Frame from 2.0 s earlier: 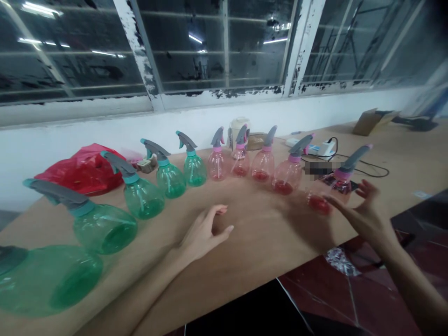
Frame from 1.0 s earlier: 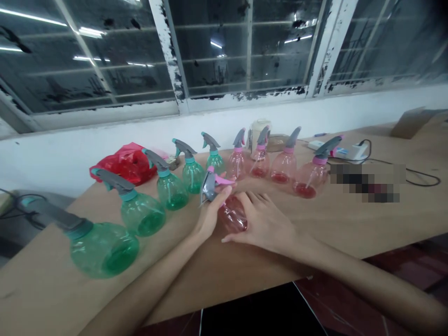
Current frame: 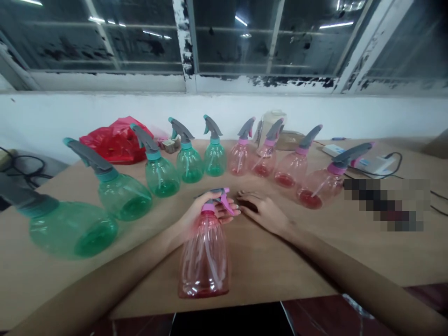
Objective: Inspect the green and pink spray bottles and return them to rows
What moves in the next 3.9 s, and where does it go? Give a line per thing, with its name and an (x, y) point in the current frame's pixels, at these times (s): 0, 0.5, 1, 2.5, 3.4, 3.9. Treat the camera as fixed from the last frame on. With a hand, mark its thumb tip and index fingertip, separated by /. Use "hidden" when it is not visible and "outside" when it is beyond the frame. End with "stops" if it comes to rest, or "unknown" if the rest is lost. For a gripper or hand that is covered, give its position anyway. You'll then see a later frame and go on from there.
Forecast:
pink spray bottle: (206, 245) (209, 246) (212, 243) (216, 259) (214, 258) (218, 258)
left hand: (220, 195)/(230, 200) (220, 187)/(231, 202) (219, 189)/(233, 198) (231, 200)/(233, 215) (227, 196)/(235, 211) (219, 188)/(240, 207)

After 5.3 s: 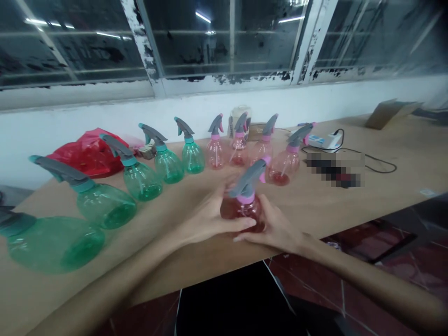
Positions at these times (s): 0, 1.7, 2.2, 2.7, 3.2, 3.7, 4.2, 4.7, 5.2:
pink spray bottle: (244, 205) (315, 183) stops
green spray bottle: (43, 239) (35, 250) (176, 232) (243, 204) (244, 209) (247, 212) (248, 215) (251, 218) (247, 214)
left hand: (247, 223)/(246, 184) (82, 250)/(53, 243) (198, 253)/(170, 229) unknown
right hand: (240, 240)/(245, 196) (281, 238)/(285, 224) (187, 250)/(190, 201) (231, 190)/(229, 177) (227, 187)/(212, 179) (226, 181)/(219, 183) (229, 176)/(221, 184) (230, 175)/(225, 186) (231, 174)/(225, 183)

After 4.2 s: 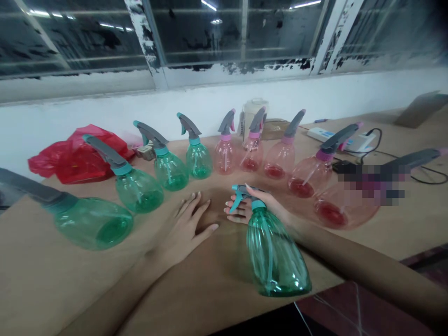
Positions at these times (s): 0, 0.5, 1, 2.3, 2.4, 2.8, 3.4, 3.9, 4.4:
green spray bottle: (273, 243) (279, 250) (272, 242) (273, 244) (273, 244) (274, 245) (272, 240) (276, 237) (270, 230)
left hand: (216, 227)/(209, 203) (217, 229)/(210, 203) (223, 242)/(218, 210) (224, 243)/(219, 211) (224, 243)/(219, 212) (224, 243)/(219, 212) (224, 243)/(219, 211) (222, 242)/(220, 211) (220, 241)/(218, 210)
right hand: (245, 187)/(235, 196) (247, 185)/(240, 200) (248, 185)/(240, 196) (248, 183)/(237, 196) (248, 183)/(237, 196) (248, 183)/(236, 196) (248, 181)/(238, 193) (252, 180)/(252, 187) (254, 176)/(242, 186)

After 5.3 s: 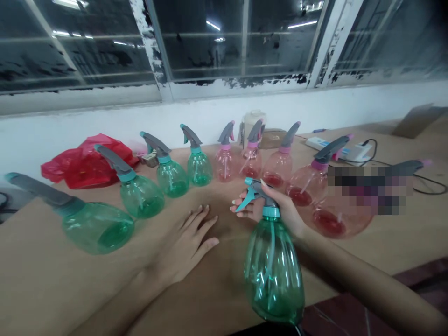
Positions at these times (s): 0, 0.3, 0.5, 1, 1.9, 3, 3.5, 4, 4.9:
green spray bottle: (273, 254) (273, 252) (247, 258) (113, 298) (32, 299) stops
green spray bottle: (90, 221) (90, 221) (90, 221) (90, 221) (90, 232) (244, 234) (255, 236) (267, 247) (278, 259)
left hand: (215, 241)/(217, 219) (229, 260)/(232, 233) (247, 323)/(233, 238) outside/(89, 285) outside (252, 278)/(240, 237) (232, 234)/(234, 232) (221, 230)/(217, 214) (210, 217)/(207, 203)
right hand: (260, 184)/(245, 195) (270, 197)/(251, 203) (228, 255)/(216, 235) outside/(15, 306) (40, 244)/(74, 215) (238, 204)/(229, 207) (240, 188)/(232, 193) (242, 193)/(231, 199) (247, 194)/(241, 203)

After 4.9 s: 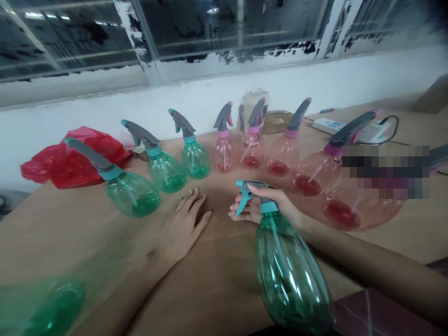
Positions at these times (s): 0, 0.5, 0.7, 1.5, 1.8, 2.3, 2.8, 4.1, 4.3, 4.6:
green spray bottle: (286, 259) (282, 261) (280, 259) (281, 251) (278, 246) (281, 251) (279, 246) (259, 266) (247, 267) (220, 256)
left hand: (209, 213)/(205, 198) (210, 214)/(207, 199) (211, 216)/(207, 200) (212, 217)/(208, 200) (212, 218)/(207, 200) (212, 218)/(207, 201) (212, 218)/(207, 200) outside/(251, 225) (261, 310)/(246, 228) (231, 311)/(214, 238)
right hand: (249, 188)/(242, 199) (250, 186)/(239, 200) (249, 184)/(236, 199) (248, 183)/(241, 196) (250, 179)/(239, 193) (249, 186)/(246, 192) (250, 178)/(239, 193) (249, 234)/(229, 207) (232, 302)/(212, 233) (233, 303)/(221, 245)

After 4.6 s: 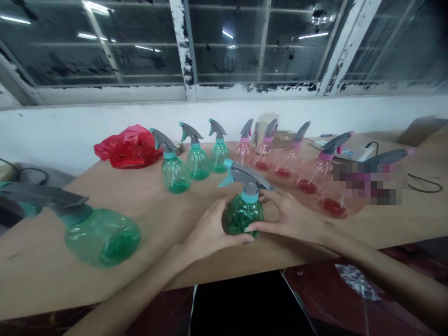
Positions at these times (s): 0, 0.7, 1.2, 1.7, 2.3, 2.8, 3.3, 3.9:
green spray bottle: (245, 207) (167, 197) (149, 195) (142, 193) stops
green spray bottle: (174, 169) (174, 169) (174, 169) (174, 169) (176, 174) (236, 192) (248, 193) (256, 199)
left hand: (252, 238)/(239, 200) (178, 272)/(183, 261) (184, 255)/(187, 251) (183, 253)/(186, 251) (182, 251)/(185, 248) (215, 229)/(213, 228) (224, 187)/(224, 199) (221, 185)/(224, 193)
right hand: (255, 228)/(248, 197) (154, 216)/(167, 185) (132, 212)/(147, 179) (164, 188)/(173, 173) (166, 175)/(178, 163) (230, 202)/(234, 179) (232, 176)/(228, 158) (242, 161)/(236, 167)

